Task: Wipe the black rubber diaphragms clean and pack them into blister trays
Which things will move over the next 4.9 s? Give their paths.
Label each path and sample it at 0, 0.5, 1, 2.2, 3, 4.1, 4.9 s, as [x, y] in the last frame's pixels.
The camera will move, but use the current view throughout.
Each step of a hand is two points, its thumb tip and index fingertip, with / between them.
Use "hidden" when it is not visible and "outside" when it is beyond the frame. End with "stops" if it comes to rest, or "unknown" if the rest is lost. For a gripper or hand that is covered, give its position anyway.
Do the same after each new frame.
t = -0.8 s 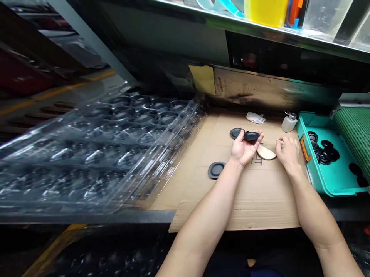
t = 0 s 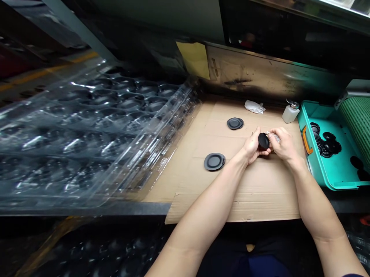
black rubber diaphragm: [263, 142] [264, 145] [266, 146] [257, 137] [268, 137] [216, 159] [208, 164]
small white cloth: [274, 137] [270, 139] [272, 141] [279, 136] [282, 143] [284, 142] [290, 137]
left hand: [259, 125]/[270, 138] [264, 128]/[269, 145] [267, 129]/[270, 148] [254, 133]/[266, 135] [281, 144]/[265, 119] [215, 149]/[213, 153] [246, 162]/[241, 144]
right hand: [270, 134]/[268, 134] [268, 138]/[266, 139] [269, 139]/[268, 141] [276, 134]/[275, 135] [285, 132]/[283, 132] [284, 133]/[282, 134] [281, 132]/[277, 131]

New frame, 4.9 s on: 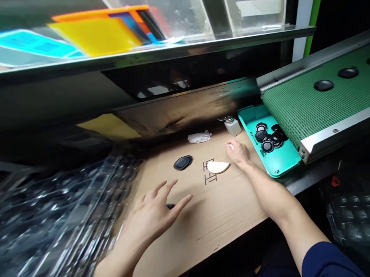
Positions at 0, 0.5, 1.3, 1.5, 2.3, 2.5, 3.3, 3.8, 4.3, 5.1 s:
black rubber diaphragm: [324, 85] [321, 90] [189, 164] [186, 162] [205, 158] [202, 160] [203, 160] [205, 160] [205, 162] [206, 163]
cream half-round sponge: [217, 166] [217, 166] [217, 166] [209, 163] [198, 162] [202, 162] [204, 161] [202, 158] stops
small white cloth: [231, 146] [229, 150] [227, 157] stops
left hand: [191, 194]/[182, 180] [326, 83]/[312, 84] [186, 159]/[188, 157] [179, 158]/[183, 154] [194, 156]/[206, 151] [196, 156]/[209, 151] stops

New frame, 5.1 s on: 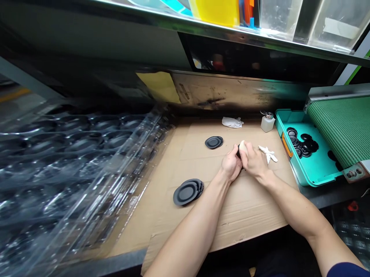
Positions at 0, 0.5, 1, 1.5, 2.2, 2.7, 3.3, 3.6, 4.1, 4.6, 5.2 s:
black rubber diaphragm: [239, 152] [239, 146] [240, 149] [221, 146] [230, 148] [236, 152] [236, 148] [240, 150] [243, 156] stops
cream half-round sponge: [243, 148] [253, 142] [249, 153] stops
small white cloth: [268, 154] [268, 154] [268, 154] [265, 150] [261, 146] [270, 111] [272, 105] [247, 135] [242, 149] stops
left hand: [238, 143]/[247, 142] [231, 141]/[240, 141] [235, 141]/[242, 144] [209, 136]/[224, 139] [217, 137]/[235, 144] [226, 137]/[240, 145] [221, 133]/[236, 140] [233, 139]/[246, 143] [239, 141]/[248, 156] stops
right hand: [244, 147]/[246, 140] [252, 142]/[254, 137] [247, 149]/[246, 148] [258, 143]/[258, 144] [262, 147]/[261, 148] [274, 112]/[271, 110] [275, 108]/[273, 106] [249, 132]/[251, 133] [247, 150]/[245, 152] [245, 150]/[244, 152] [249, 151]/[247, 152]

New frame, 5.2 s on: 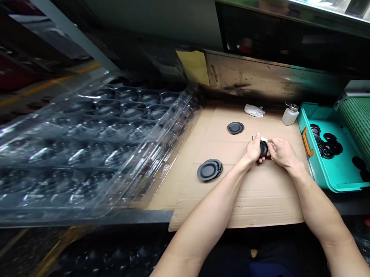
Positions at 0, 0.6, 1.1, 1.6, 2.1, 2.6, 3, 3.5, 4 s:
black rubber diaphragm: [263, 148] [264, 151] [264, 149] [265, 149] [261, 145] [259, 144] [264, 147] [264, 139] [231, 125]
small white cloth: [265, 140] [265, 141] [265, 139] [266, 139] [274, 142] [267, 141] [275, 143] [281, 137] [298, 150]
left hand: [260, 131]/[267, 148] [262, 133]/[267, 152] [261, 134]/[267, 153] [262, 134]/[268, 153] [255, 135]/[266, 142] [254, 136]/[267, 139] [264, 130]/[270, 144] [272, 138]/[271, 137] [236, 127]/[229, 121]
right hand: [268, 144]/[266, 144] [267, 144]/[266, 146] [266, 144]/[266, 146] [267, 144]/[266, 147] [272, 141]/[270, 140] [272, 139]/[270, 140] [273, 142]/[272, 142] [280, 136]/[276, 135] [272, 142]/[275, 135]

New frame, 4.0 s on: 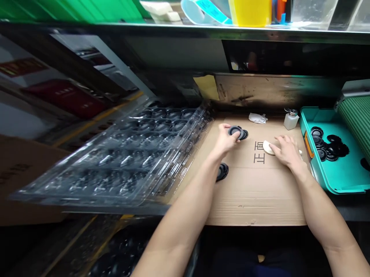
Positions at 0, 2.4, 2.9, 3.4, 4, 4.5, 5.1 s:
black rubber diaphragm: hidden hidden [274, 146] [260, 143] [256, 141] [256, 142] [257, 144]
cream half-round sponge: [268, 147] [278, 151] [275, 145] [273, 139] [259, 141] [254, 144] [262, 140]
left hand: [239, 133]/[233, 128] [323, 159]/[324, 154] [270, 137]/[273, 135] [263, 144]/[253, 133] [253, 131]/[257, 138] [251, 129]/[256, 139] [255, 136]/[268, 136]
right hand: [273, 145]/[275, 139] [268, 155]/[268, 153] [269, 153]/[268, 149] [273, 143]/[275, 137] [261, 147]/[262, 139] [255, 153]/[253, 145] [258, 148]/[258, 140]

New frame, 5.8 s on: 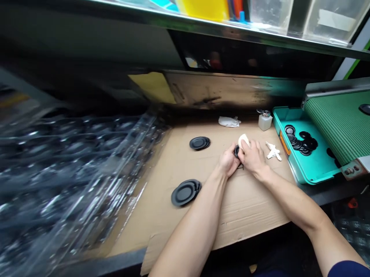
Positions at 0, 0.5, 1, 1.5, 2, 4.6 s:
black rubber diaphragm: [238, 152] [237, 152] [238, 151] [238, 150] [226, 150] [242, 161]
cream half-round sponge: [243, 142] [241, 141] [239, 141] [251, 142] [249, 152] [249, 152]
small white cloth: [273, 152] [273, 152] [273, 152] [273, 152] [268, 144] hidden
left hand: [234, 144]/[243, 143] [233, 142]/[240, 143] [235, 141]/[243, 142] [233, 140]/[239, 137] [211, 142]/[233, 142] [238, 143]/[247, 152]
right hand: [239, 153]/[238, 144] [241, 150]/[239, 142] [240, 149]/[240, 137] [252, 143]/[255, 133] [265, 142]/[268, 140] [243, 152]/[243, 156]

